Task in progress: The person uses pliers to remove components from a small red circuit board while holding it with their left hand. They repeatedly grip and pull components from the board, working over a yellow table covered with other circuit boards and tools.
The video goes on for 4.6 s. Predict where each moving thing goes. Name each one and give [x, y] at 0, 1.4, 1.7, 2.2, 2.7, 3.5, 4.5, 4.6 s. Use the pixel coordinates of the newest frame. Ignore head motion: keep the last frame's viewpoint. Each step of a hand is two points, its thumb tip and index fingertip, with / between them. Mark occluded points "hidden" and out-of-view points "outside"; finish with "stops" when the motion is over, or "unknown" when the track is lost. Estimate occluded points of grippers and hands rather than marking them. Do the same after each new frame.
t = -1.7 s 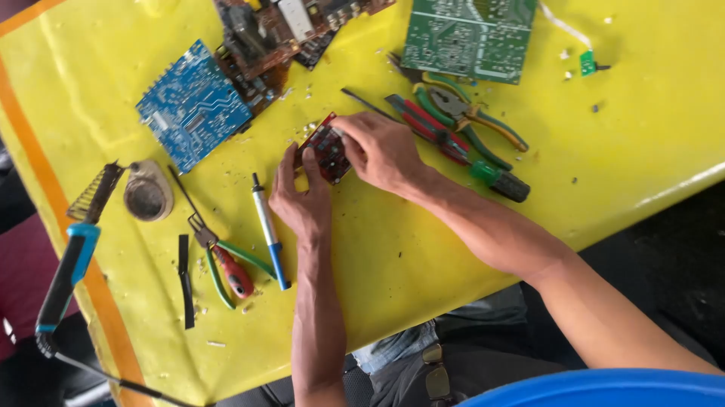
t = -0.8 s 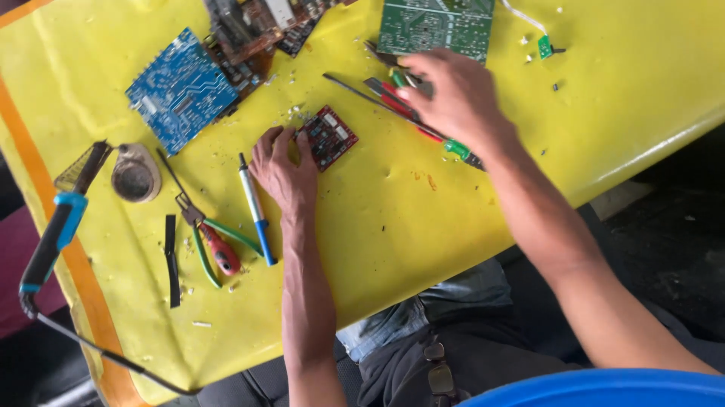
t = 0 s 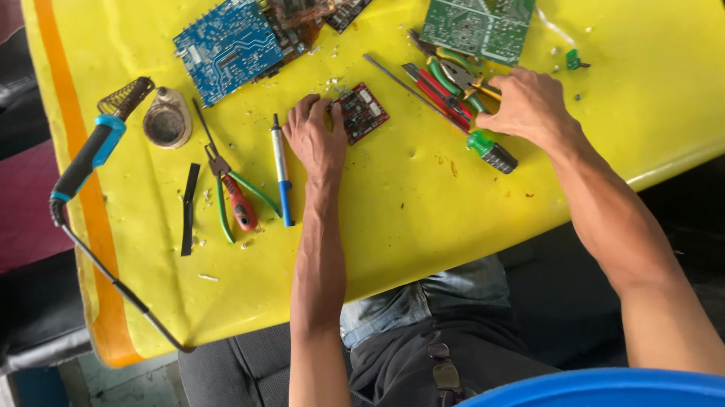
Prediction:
small red circuit board: [360, 113] [343, 109] [343, 109] [339, 103] [353, 109] [354, 104] stops
large green and yellow combination pliers: [469, 86] [445, 124] [421, 126] [401, 79] [411, 72] [416, 66] [408, 80] [398, 91]
left hand: [336, 107]/[330, 102] [431, 148]/[414, 89] [393, 133]/[397, 119] [367, 109]/[359, 87] [377, 125]/[331, 86] [368, 120]/[335, 93] [372, 122]/[333, 89] [371, 122]/[330, 88]
right hand: [479, 121]/[494, 84] [446, 148]/[474, 85] [416, 149]/[425, 86] [384, 100]/[386, 73] [391, 78]/[402, 60] [399, 75]/[412, 54] [385, 93]/[401, 64] [378, 104]/[394, 73]

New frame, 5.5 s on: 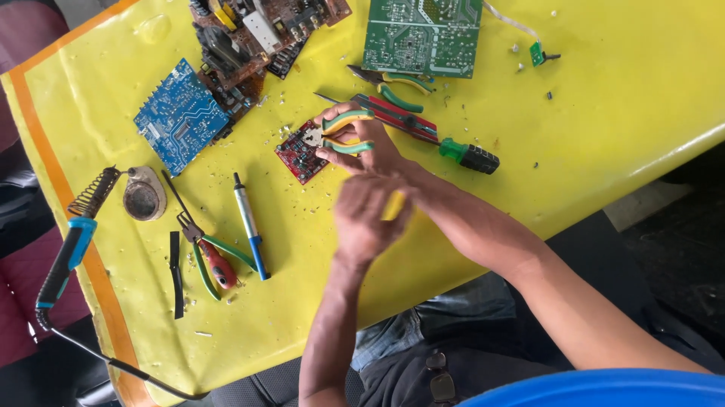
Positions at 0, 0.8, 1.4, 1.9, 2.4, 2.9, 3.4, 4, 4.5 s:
large green and yellow combination pliers: [339, 132] [335, 138] [336, 136] [333, 136] [334, 137] [338, 137] [337, 134] [351, 120] [343, 135]
small green and yellow dark-nosed pliers: [391, 85] [378, 78] [376, 82] [376, 82] [375, 91] [381, 95] [358, 125] [306, 193] [266, 185]
left hand: [409, 192]/[407, 186] [420, 100]/[425, 88] [411, 109]/[413, 104] [417, 115]/[421, 108] [417, 98]/[421, 93] [416, 93]/[409, 75] [410, 80]/[412, 80] [320, 208]/[285, 169] [281, 191]/[240, 171]
right hand: [318, 155]/[327, 118] [312, 157]/[322, 119] [311, 155]/[322, 121] [310, 155]/[320, 119] [314, 154]/[323, 124] [319, 153]/[328, 123] [316, 150]/[324, 120] [329, 136]/[341, 104] [321, 151]/[331, 119]

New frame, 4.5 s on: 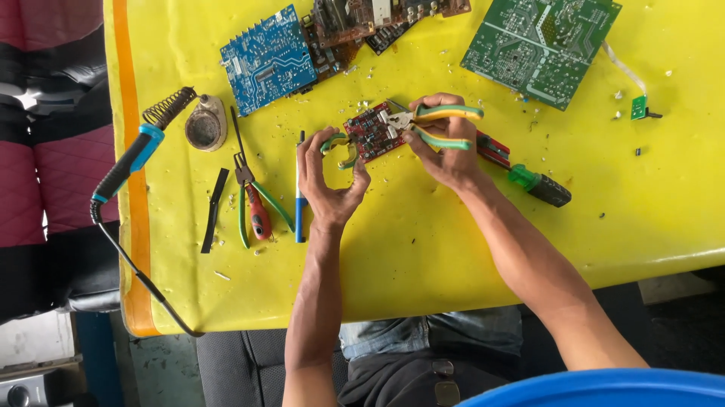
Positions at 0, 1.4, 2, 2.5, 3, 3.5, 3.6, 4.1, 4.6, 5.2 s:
large green and yellow combination pliers: [433, 124] [430, 130] [438, 122] [451, 122] [440, 126] [436, 124] [438, 124] [440, 131] [428, 135] [423, 136]
small green and yellow dark-nosed pliers: [341, 150] [335, 155] [337, 158] [333, 156] [334, 155] [333, 154] [333, 154] [327, 154] [331, 157] [334, 158]
red and black utility knife: [491, 147] [491, 147] [491, 147] [491, 147] [494, 146] [482, 123] stops
left hand: [357, 161]/[329, 128] [342, 148]/[337, 137] [345, 151]/[342, 140] [342, 149]/[339, 139] [343, 147]/[341, 138] [343, 147]/[340, 136] [342, 148]/[339, 137] [334, 149]/[332, 138] [341, 149]/[339, 140] [343, 149]/[339, 138]
right hand: [405, 134]/[427, 106] [403, 133]/[418, 109] [412, 125]/[426, 105] [422, 118]/[439, 101] [414, 127]/[427, 109] [408, 123]/[423, 107] [410, 125]/[424, 109] [414, 130]/[426, 117] [401, 132]/[412, 117] [396, 133]/[406, 118]

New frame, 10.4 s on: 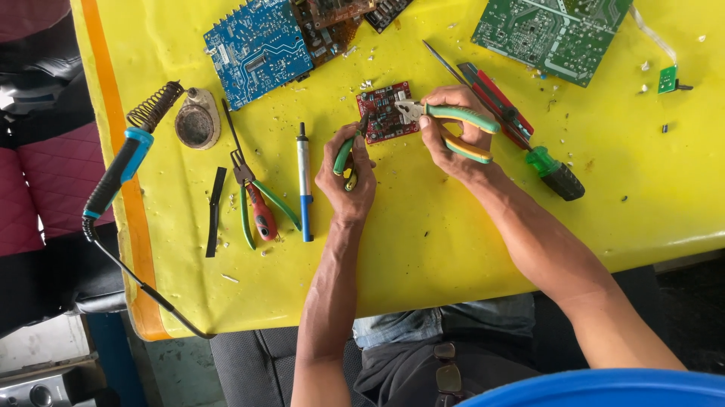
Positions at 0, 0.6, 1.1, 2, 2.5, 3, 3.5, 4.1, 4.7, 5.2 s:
left hand: [357, 143]/[353, 132] [357, 143]/[354, 133] [359, 146]/[355, 136] [370, 149]/[367, 138] stops

